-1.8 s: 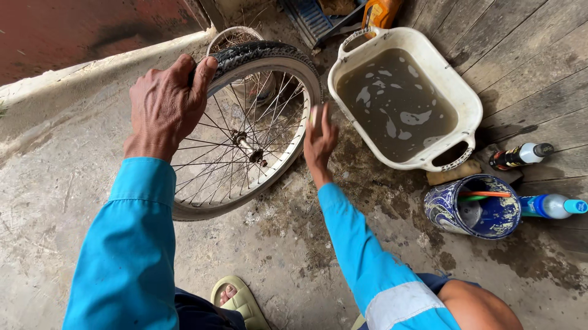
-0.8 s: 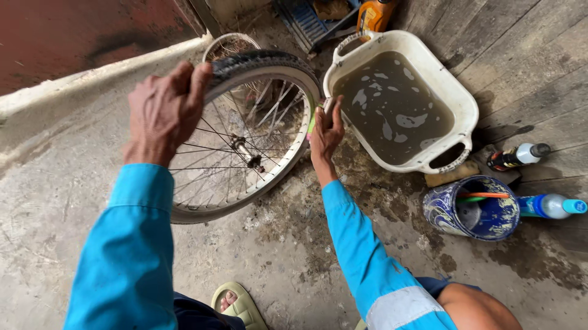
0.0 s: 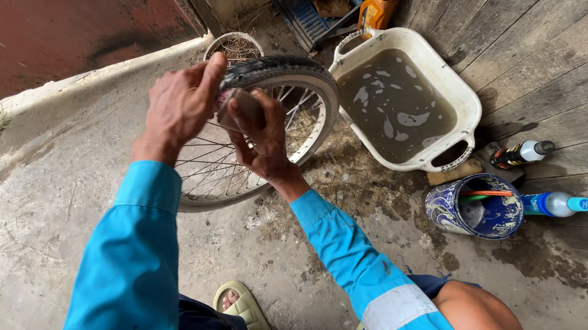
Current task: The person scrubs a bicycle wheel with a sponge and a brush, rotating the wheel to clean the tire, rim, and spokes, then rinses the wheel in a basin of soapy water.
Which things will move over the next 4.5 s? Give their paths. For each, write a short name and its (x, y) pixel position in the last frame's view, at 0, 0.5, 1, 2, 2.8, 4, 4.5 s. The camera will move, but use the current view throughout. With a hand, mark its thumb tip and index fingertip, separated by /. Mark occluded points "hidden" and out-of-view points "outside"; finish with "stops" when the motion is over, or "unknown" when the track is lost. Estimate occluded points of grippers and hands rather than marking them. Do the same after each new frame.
bicycle wheel: (243, 136) (241, 137) (210, 153) (194, 178) (230, 157) (237, 153) (235, 152)
scrub brush with pink and green bristles: (239, 108) (319, 97) (310, 135) (381, 126) hidden (321, 135) (316, 111)
left hand: (224, 59)/(219, 70) (218, 65)/(212, 86) (120, 116)/(130, 123) (185, 156)/(168, 138) (227, 107)/(191, 112) (217, 63)/(208, 88) (216, 62)/(206, 81)
right hand: (225, 126)/(227, 101) (307, 99)/(325, 81) (313, 122)/(317, 109) (366, 132)/(372, 123) (447, 211)/(470, 212) (316, 128)/(338, 111) (305, 113)/(323, 95)

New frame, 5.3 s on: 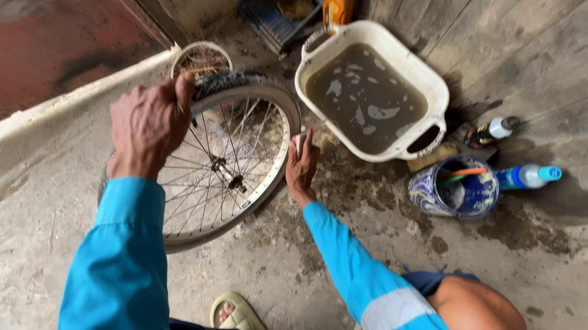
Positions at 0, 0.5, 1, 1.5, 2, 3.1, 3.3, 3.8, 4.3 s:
scrub brush with pink and green bristles: (300, 144) (265, 93) (253, 94) (300, 148) (306, 123) (278, 95) (265, 82) (276, 103) (291, 157)
left hand: (187, 72)/(177, 101) (194, 77)/(181, 109) (195, 74)/(182, 102) (190, 75)/(177, 111) (191, 77)/(176, 112) (201, 77)/(187, 112) (202, 76)/(186, 112) (200, 79)/(186, 116) (189, 81)/(173, 118)
right hand: (293, 136)/(314, 119) (260, 102)/(281, 77) (248, 107)/(271, 84) (292, 142)/(310, 124) (296, 121)/(316, 107) (278, 96)/(298, 79) (263, 89)/(288, 65) (274, 105)/(285, 87) (293, 130)/(311, 122)

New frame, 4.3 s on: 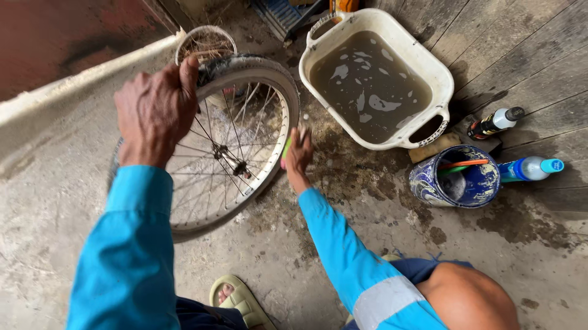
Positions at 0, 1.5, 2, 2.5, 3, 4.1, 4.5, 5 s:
bicycle wheel: (215, 148) (213, 147) (199, 171) (181, 189) (188, 169) (192, 163) (189, 167) (195, 159)
scrub brush with pink and green bristles: (293, 145) (321, 92) (267, 144) (252, 120) (235, 100) (199, 111) (276, 128) (407, 121)
left hand: (193, 61)/(177, 99) (193, 82)/(191, 111) (144, 123)/(91, 103) (140, 144)/(102, 109) (174, 133)/(160, 96) (185, 117)/(171, 86) (195, 114)/(175, 87) (224, 101)/(205, 69)
right hand: (296, 117)/(315, 111) (312, 73)/(303, 60) (252, 145)/(233, 114) (237, 104)/(230, 78) (216, 111)/(237, 64) (197, 128)/(208, 93) (266, 128)/(278, 106) (382, 123)/(395, 121)

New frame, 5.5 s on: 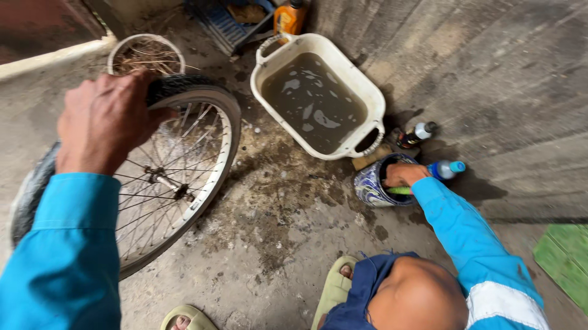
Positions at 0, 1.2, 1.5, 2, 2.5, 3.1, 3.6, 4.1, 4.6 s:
bicycle wheel: (145, 178) (145, 173) (147, 171) stops
scrub brush with pink and green bristles: (398, 188) (374, 136) stops
grey sponge: hidden hidden hidden hidden (398, 191) (400, 183) (396, 180) stops
left hand: (174, 117)/(149, 87) (177, 113)/(161, 82) (182, 107)/(163, 78) (191, 103)/(167, 77) (185, 103)/(162, 76) (185, 104)/(166, 73) (182, 104)/(163, 75) (183, 103)/(163, 76) (186, 103)/(165, 77)
right hand: (382, 184)/(389, 177) (371, 125)/(402, 129) (401, 135)/(410, 134) (382, 192)/(381, 188) (392, 186)/(387, 181) (395, 181)/(394, 180) (386, 179)/(387, 178) (388, 174)/(393, 170) (395, 170)/(399, 175)

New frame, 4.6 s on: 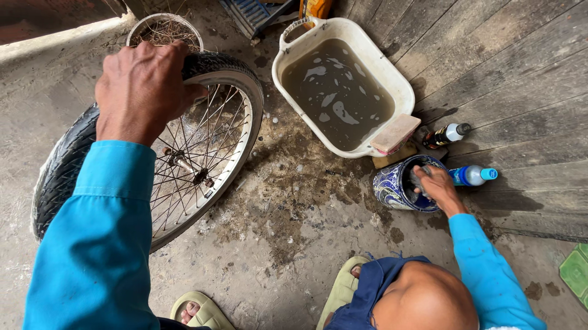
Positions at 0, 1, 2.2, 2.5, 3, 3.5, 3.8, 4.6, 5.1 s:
bicycle wheel: (164, 158) (171, 158) (198, 112) (197, 114) (195, 113) (200, 118) (195, 117) (197, 120) (190, 121)
grey sponge: (418, 177) (311, 146) (170, 184) (184, 176) (185, 185) (164, 205) (172, 203) stops
left hand: (204, 91)/(183, 62) (186, 101)/(160, 67) (157, 126)/(123, 119) (157, 130)/(123, 124) (160, 121)/(136, 116) (162, 127)/(135, 122) (149, 127)/(125, 111) (156, 124)/(131, 112) (143, 123)/(119, 114)
right hand: (416, 169)/(420, 174) (305, 142)/(297, 130) (159, 183)/(151, 174) (183, 169)/(178, 168) (198, 169)/(186, 171) (150, 205)/(145, 205) (168, 213)/(159, 208) (174, 210)/(160, 203) (175, 212)/(168, 210)

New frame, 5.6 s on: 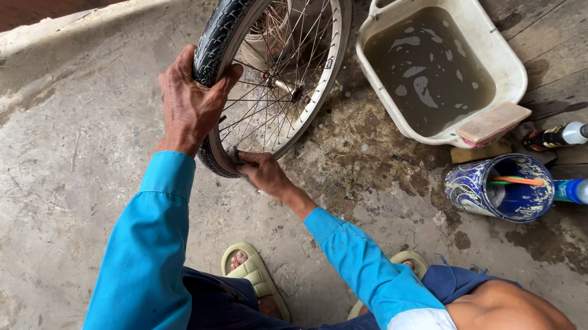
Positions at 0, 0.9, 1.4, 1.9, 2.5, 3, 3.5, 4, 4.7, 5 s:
bicycle wheel: (274, 79) (257, 80) (255, 81) (266, 80) (271, 78) (265, 79) (277, 80) (273, 80) (279, 79) (283, 77)
grey sponge: (235, 157) (247, 164) (258, 159) (253, 163) (261, 157) (264, 163) (272, 168) (281, 158) (284, 170) (286, 146)
left hand: (238, 68)/(216, 63) (220, 65)/(201, 63) (220, 64)/(202, 57) (232, 66)/(208, 62) (241, 64)/(218, 60) (234, 63)/(213, 59) (250, 66)/(223, 62) (245, 65)/(221, 60) (252, 61)/(227, 55) (257, 63)/(229, 59)
right hand: (242, 166)/(233, 159) (251, 171)/(243, 158) (261, 164)/(256, 160) (257, 167)/(251, 162) (262, 163)/(259, 156) (272, 167)/(265, 159) (267, 157)/(268, 158) (285, 160)/(280, 155) (285, 158)/(278, 153) (282, 153)/(281, 148)

